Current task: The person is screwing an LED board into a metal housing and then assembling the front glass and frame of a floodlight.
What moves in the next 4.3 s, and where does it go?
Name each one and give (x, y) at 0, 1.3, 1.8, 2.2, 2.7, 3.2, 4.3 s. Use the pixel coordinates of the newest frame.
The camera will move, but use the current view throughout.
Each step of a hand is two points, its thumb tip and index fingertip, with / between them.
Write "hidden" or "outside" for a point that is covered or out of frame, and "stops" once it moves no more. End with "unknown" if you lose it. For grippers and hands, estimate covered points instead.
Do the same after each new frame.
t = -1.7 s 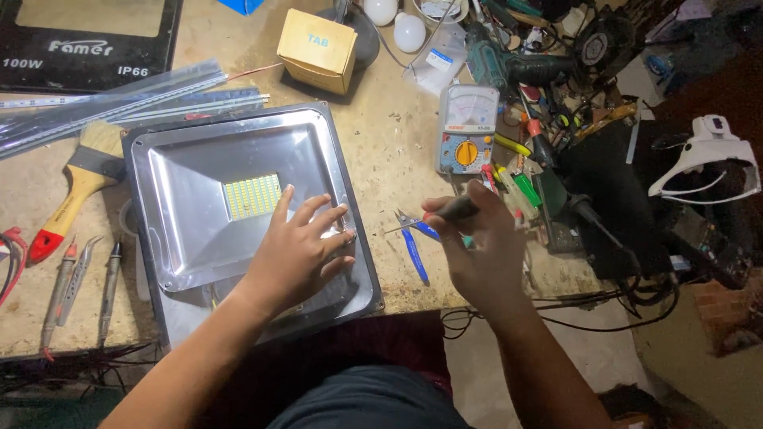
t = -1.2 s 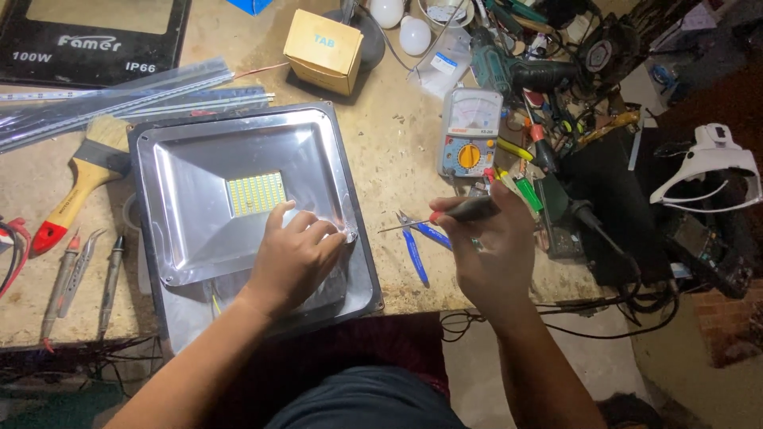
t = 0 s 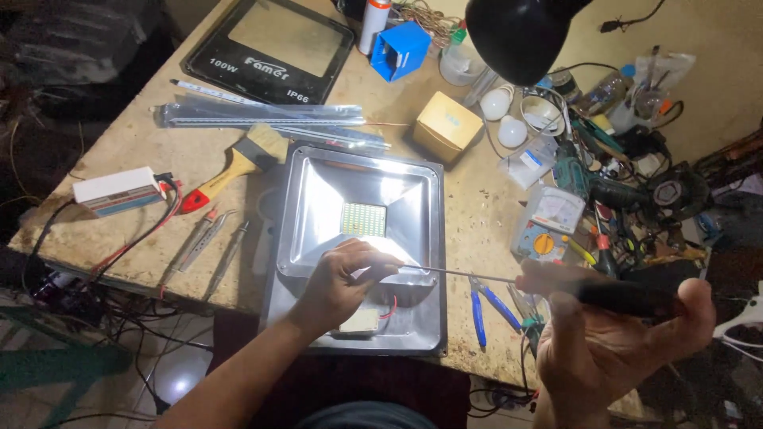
screwdriver with black and red handle: (548, 284) (278, 62) (272, 63) (276, 69) (264, 63) (262, 61) (312, 102)
small screw: (403, 265) (267, 133) (264, 132) (265, 136) (262, 134) (263, 135) hidden
left hand: (394, 272)/(402, 267) (295, 170)/(291, 165) (305, 170)/(290, 165) stops
right hand: (567, 294)/(677, 285) (327, 90)/(360, 29) (311, 87)/(341, 35) (312, 88)/(341, 34) (299, 83)/(310, 21) (299, 78)/(306, 14) (355, 144)/(387, 90)

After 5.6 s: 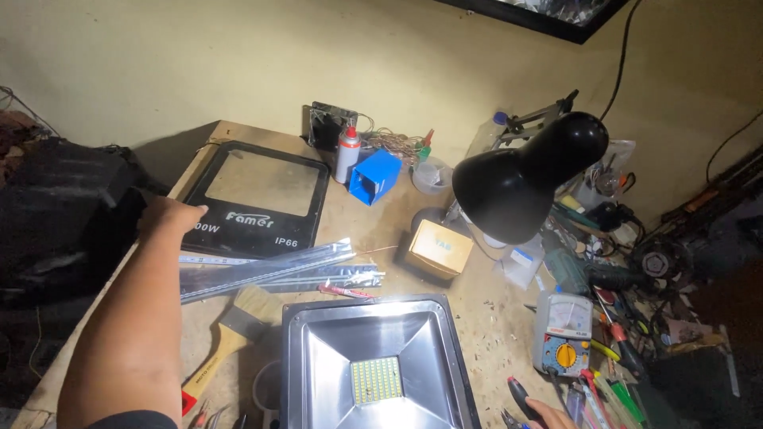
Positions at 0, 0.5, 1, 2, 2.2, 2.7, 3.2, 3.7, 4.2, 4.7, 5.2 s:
screwdriver with black and red handle: (525, 403) (533, 405) (543, 408) stops
Famer 100W front glass panel: (256, 200) (262, 194) (217, 172) outside outside (366, 422) outside outside outside outside (596, 419)
thin black floodlight frame: (379, 381) (379, 381) (379, 381) (379, 381) (379, 381) (379, 381) (379, 381) (379, 381) (379, 381) (379, 381) (368, 397)
left hand: (203, 211)/(170, 214) (202, 190)/(187, 199) (144, 169)/(155, 192) outside outside outside outside outside outside (304, 355)/(272, 343) (287, 358)/(274, 349)

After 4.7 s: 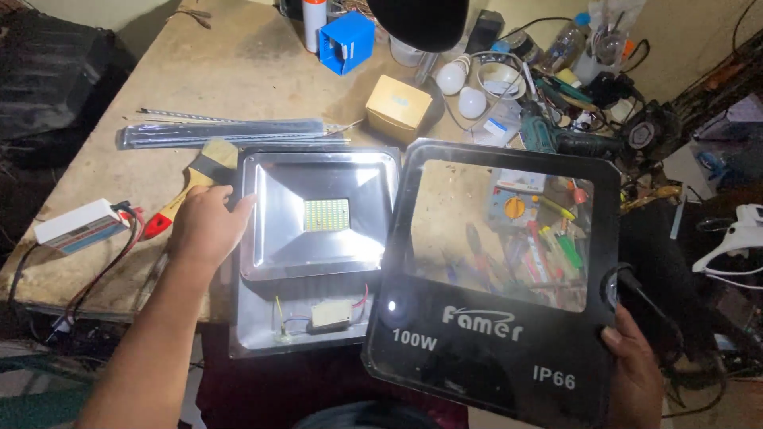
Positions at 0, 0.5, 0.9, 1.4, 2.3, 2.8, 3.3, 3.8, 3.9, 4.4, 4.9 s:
Famer 100W front glass panel: (494, 276) (519, 259) (523, 252) (530, 229) (425, 206) (351, 226) (334, 228) (326, 235) stops
thin black floodlight frame: (320, 248) (325, 247) (322, 247) (321, 237) (339, 231) (341, 231) (328, 225) (329, 234) (328, 234) (330, 238) (323, 243)
left hand: (251, 195)/(228, 190) (243, 204)/(234, 200) (230, 199)/(228, 197) (226, 196)/(225, 188) (228, 189)/(225, 181) (230, 184)/(225, 177) (237, 185)/(232, 180) (241, 193)/(236, 189) (240, 194)/(234, 191) (240, 196)/(237, 194) (261, 240)/(222, 197)
right hand: (607, 331)/(596, 290) (617, 297)/(610, 271) (616, 285)/(607, 261) (625, 268)/(618, 244) (515, 234)/(512, 212) (443, 239)/(437, 216) (427, 237)/(428, 217) (414, 242)/(410, 228) (420, 238)/(406, 233) (426, 211)/(421, 224) (299, 147)/(311, 144)

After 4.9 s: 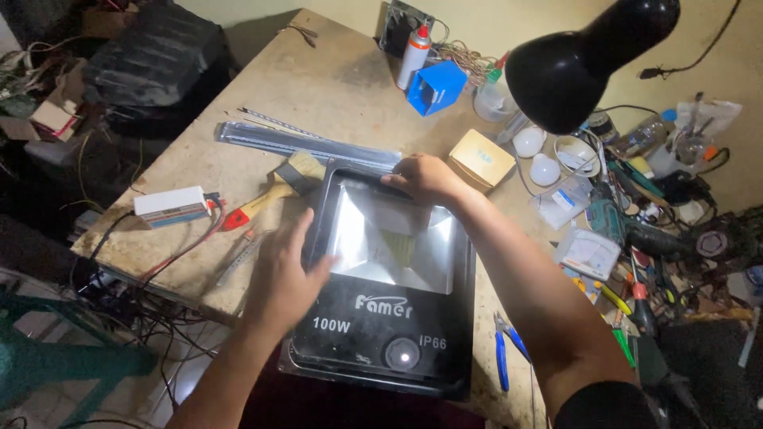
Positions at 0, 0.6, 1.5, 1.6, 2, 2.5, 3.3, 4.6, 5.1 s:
left hand: (332, 261)/(309, 213) (336, 378)/(292, 341) (344, 386)/(278, 336) (346, 387)/(279, 336) (348, 390)/(272, 335) (345, 386)/(277, 335) (351, 382)/(284, 337) (310, 234)/(300, 225) (320, 226)/(301, 221)
right hand: (381, 179)/(390, 176) (384, 187)/(393, 185) (391, 177)/(394, 184) (393, 181)/(397, 183) (385, 168)/(384, 167) (385, 175)/(399, 185) (368, 176)/(371, 176) (374, 183)/(377, 179) (471, 211)/(466, 220)

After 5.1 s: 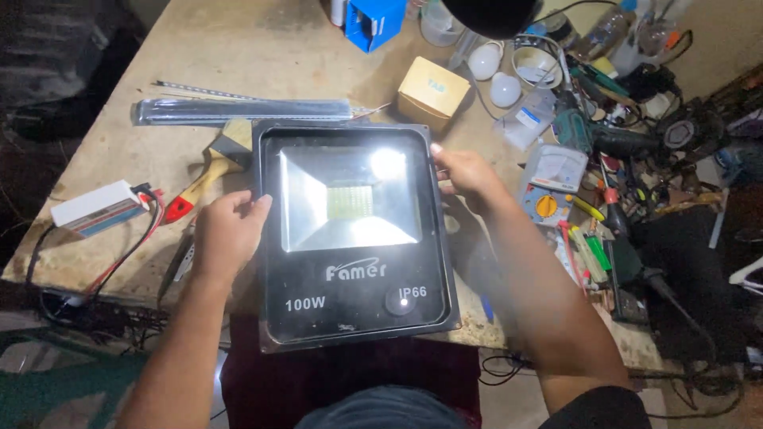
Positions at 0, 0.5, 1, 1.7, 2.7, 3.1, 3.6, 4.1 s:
left hand: (269, 198)/(250, 197) (250, 197)/(239, 195) (249, 206)/(236, 199) (265, 311)/(261, 311) (266, 174)/(246, 177) (268, 174)/(250, 178) (261, 179)/(248, 182) (267, 161)/(251, 163)
right hand: (429, 150)/(427, 160) (423, 165)/(421, 164) (419, 199)/(422, 189) (439, 244)/(443, 230) (427, 206)/(432, 198) (426, 206)/(430, 200) (429, 203)/(431, 198) (422, 172)/(424, 170)

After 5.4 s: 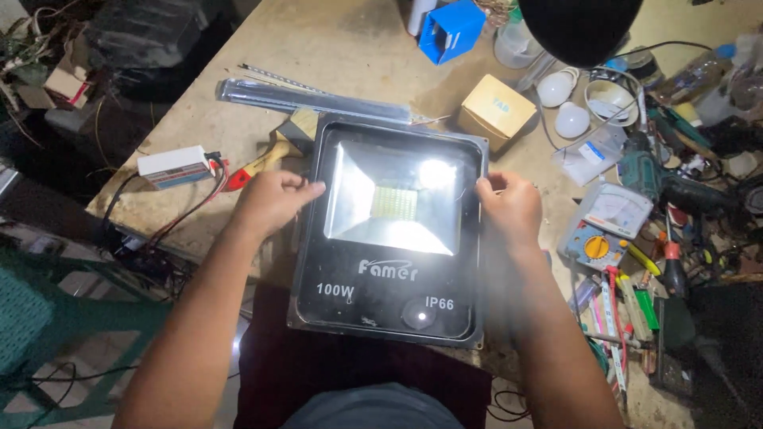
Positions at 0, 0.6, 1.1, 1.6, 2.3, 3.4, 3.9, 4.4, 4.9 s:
left hand: (320, 190)/(302, 184) (313, 211)/(297, 206) (317, 212)/(300, 206) (331, 134)/(312, 131) (334, 131)/(313, 133) (322, 161)/(315, 158) (323, 158)/(314, 157) (321, 160)/(311, 159) (325, 157)/(307, 162)
right hand: (481, 182)/(485, 181) (481, 179)/(484, 175) (477, 188)/(484, 184) (468, 178)/(473, 184) (413, 147)/(420, 123) (362, 129)/(362, 128) (360, 132)/(359, 133) stops

